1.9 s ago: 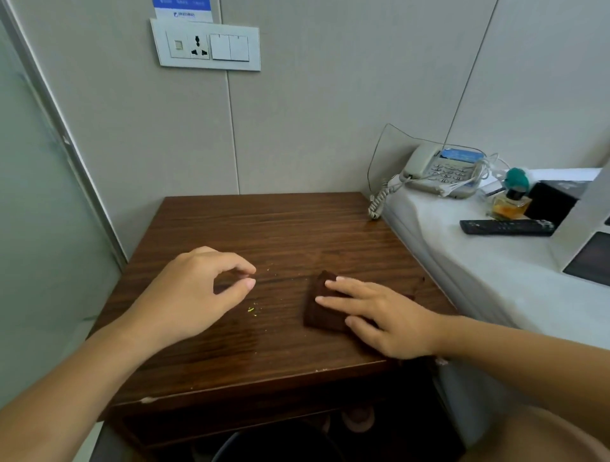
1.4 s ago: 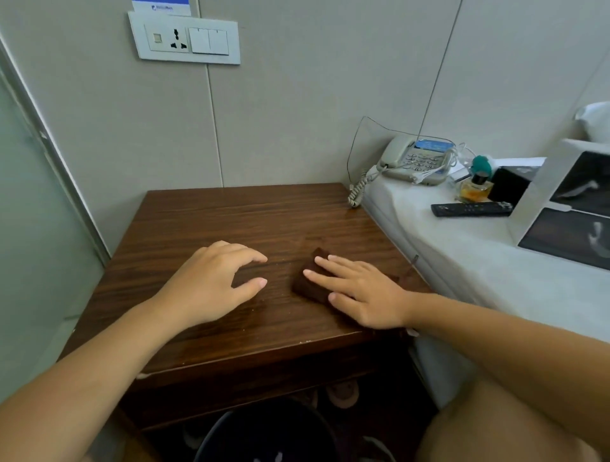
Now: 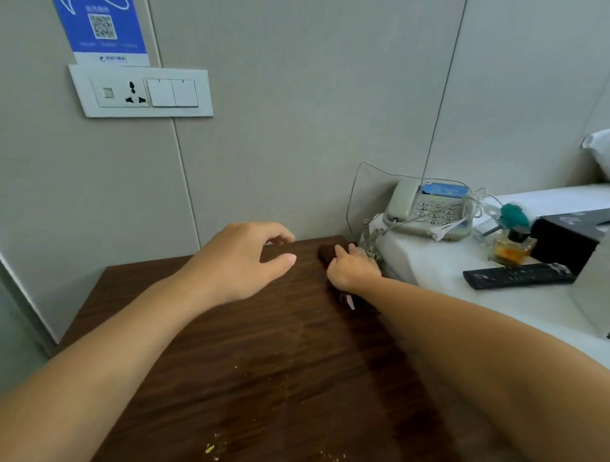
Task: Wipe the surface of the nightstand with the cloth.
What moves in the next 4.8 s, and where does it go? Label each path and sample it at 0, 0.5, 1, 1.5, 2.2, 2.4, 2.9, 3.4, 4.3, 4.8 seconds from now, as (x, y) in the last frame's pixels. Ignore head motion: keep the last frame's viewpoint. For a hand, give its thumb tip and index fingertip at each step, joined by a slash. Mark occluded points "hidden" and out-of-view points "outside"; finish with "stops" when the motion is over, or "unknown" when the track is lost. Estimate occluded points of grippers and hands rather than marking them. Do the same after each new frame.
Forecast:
dark brown cloth: (341, 271) (274, 303) (252, 277) (239, 273) (184, 287) (168, 289) (135, 307) (125, 302) (69, 424) outside
left hand: (294, 252)/(296, 235) (249, 243)/(253, 229) (192, 243)/(195, 227) (93, 251)/(93, 237) (101, 337)/(105, 290) (72, 354)/(82, 307) (48, 389)/(71, 324) (37, 403)/(34, 362) outside/(35, 362) outside/(24, 407)
right hand: (335, 259)/(339, 249) (271, 301)/(254, 283) (237, 272)/(235, 257) (220, 265)/(231, 252) (166, 282)/(159, 268) (140, 278)/(142, 262) (110, 303)/(93, 293) (105, 294)/(88, 286) (41, 434)/(8, 407) outside

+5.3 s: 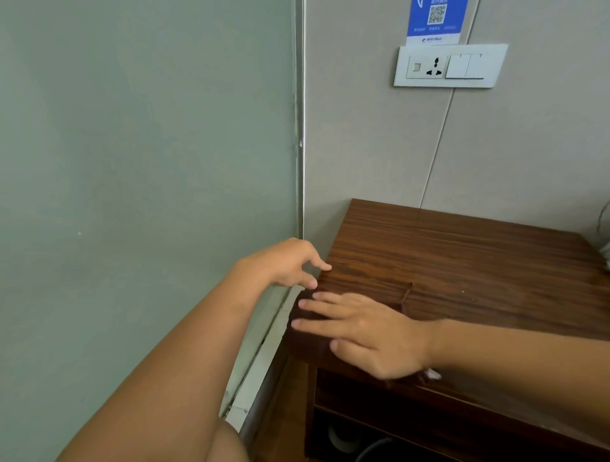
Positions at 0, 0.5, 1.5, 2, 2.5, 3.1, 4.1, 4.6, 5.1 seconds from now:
dark brown cloth: (338, 341) (344, 335) (530, 293) (535, 307) (497, 367) (472, 313) (504, 434) (511, 380) outside
left hand: (315, 284)/(329, 267) (319, 281)/(327, 268) (382, 291)/(394, 260) (392, 293)/(408, 266) (391, 291)/(406, 266) (386, 294)/(399, 267) (427, 313)/(450, 296) stops
right hand: (332, 337)/(297, 317) (340, 329)/(307, 312) (516, 277)/(500, 258) (521, 289)/(501, 267) (474, 351)/(452, 330) (462, 302)/(439, 281) (516, 445)/(487, 396) (504, 379)/(479, 345) outside

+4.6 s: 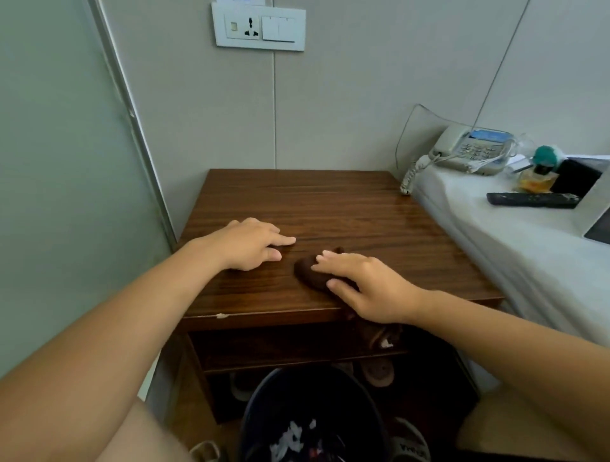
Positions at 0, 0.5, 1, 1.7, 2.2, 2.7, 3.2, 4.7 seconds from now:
dark brown cloth: (335, 283) (413, 255) (387, 288) (413, 259) (360, 224) (420, 250) (397, 229) (240, 299)
left hand: (278, 254)/(295, 236) (278, 254)/(295, 237) (306, 246)/(320, 236) (312, 253)/(332, 241) (311, 252)/(332, 240) (311, 253)/(332, 241) (311, 254)/(331, 241) (173, 235)/(203, 216)
right hand: (330, 284)/(314, 265) (405, 219)/(399, 206) (406, 300)/(376, 258) (421, 248)/(414, 224) (359, 220)/(362, 201) (423, 248)/(420, 232) (394, 228)/(399, 212) (227, 304)/(209, 278)

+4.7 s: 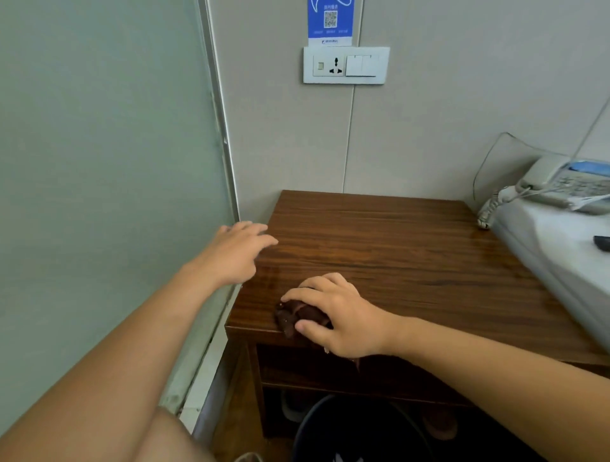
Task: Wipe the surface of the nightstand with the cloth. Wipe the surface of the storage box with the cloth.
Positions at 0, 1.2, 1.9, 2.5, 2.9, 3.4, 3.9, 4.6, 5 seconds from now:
dark brown cloth: (303, 318) (508, 328) (520, 330) stops
white storage box with dark doors and power cord: outside outside outside outside outside outside (422, 203) (370, 228) (371, 228)
left hand: (253, 251)/(279, 236) (515, 314)/(520, 270) outside outside outside (591, 234)/outside (359, 242)/(346, 134) (325, 276)/(298, 184) (326, 278)/(298, 184)
right hand: (298, 324)/(283, 296) (546, 314)/(526, 270) outside outside outside outside (511, 153)/(499, 148) (434, 182)/(430, 174) (489, 206)/(493, 196)

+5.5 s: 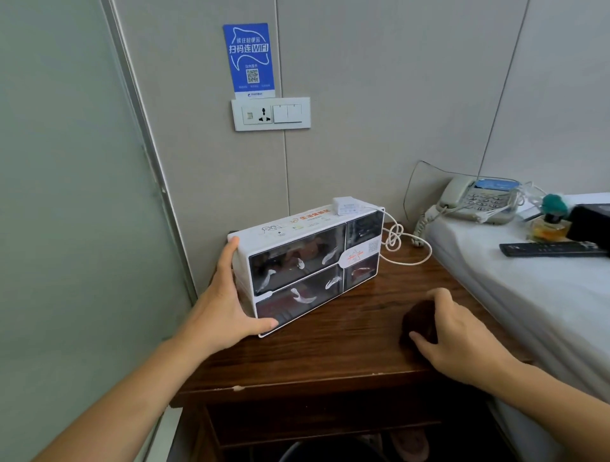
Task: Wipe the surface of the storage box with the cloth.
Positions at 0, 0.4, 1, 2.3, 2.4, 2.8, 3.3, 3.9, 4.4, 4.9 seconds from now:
dark brown cloth: (424, 324) (354, 243) (336, 245) (276, 290) (280, 296) (281, 302) (295, 288) (339, 280) (332, 275) (335, 277)
left hand: (281, 331)/(235, 235) (259, 231)/(245, 206) (265, 245)/(272, 233) (269, 241)/(272, 233) (267, 241)/(272, 232) (266, 240)/(270, 232) (271, 237)/(273, 232) (294, 246)/(293, 216) (292, 245)/(293, 218) (292, 250)/(292, 224)
right hand: (408, 338)/(426, 306) (337, 243)/(367, 222) (325, 241)/(341, 225) (264, 299)/(274, 268) (267, 310)/(272, 280) (266, 311)/(274, 286) (278, 296)/(288, 275) (326, 277)/(342, 271) (321, 283)/(331, 267) (323, 288)/(331, 274)

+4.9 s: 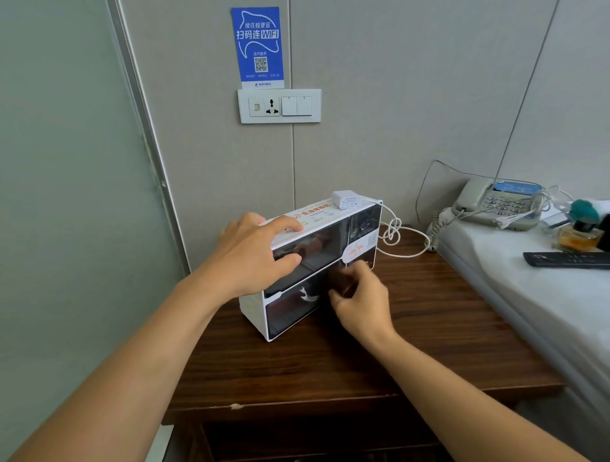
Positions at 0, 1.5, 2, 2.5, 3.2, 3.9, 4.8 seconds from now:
dark brown cloth: (343, 282) (342, 278) (360, 261) (373, 251) (353, 265) (398, 241) (370, 241)
left hand: (299, 253)/(300, 225) (299, 251)/(301, 223) (298, 250)/(300, 224) (299, 250)/(300, 226) (298, 248)/(298, 224) (316, 254)/(330, 217) (313, 250)/(327, 218)
right hand: (331, 295)/(340, 280) (326, 284)/(333, 272) (351, 263)/(358, 254) (367, 257)/(371, 246) (346, 274)/(349, 261) (389, 241)/(402, 217) (360, 248)/(366, 228)

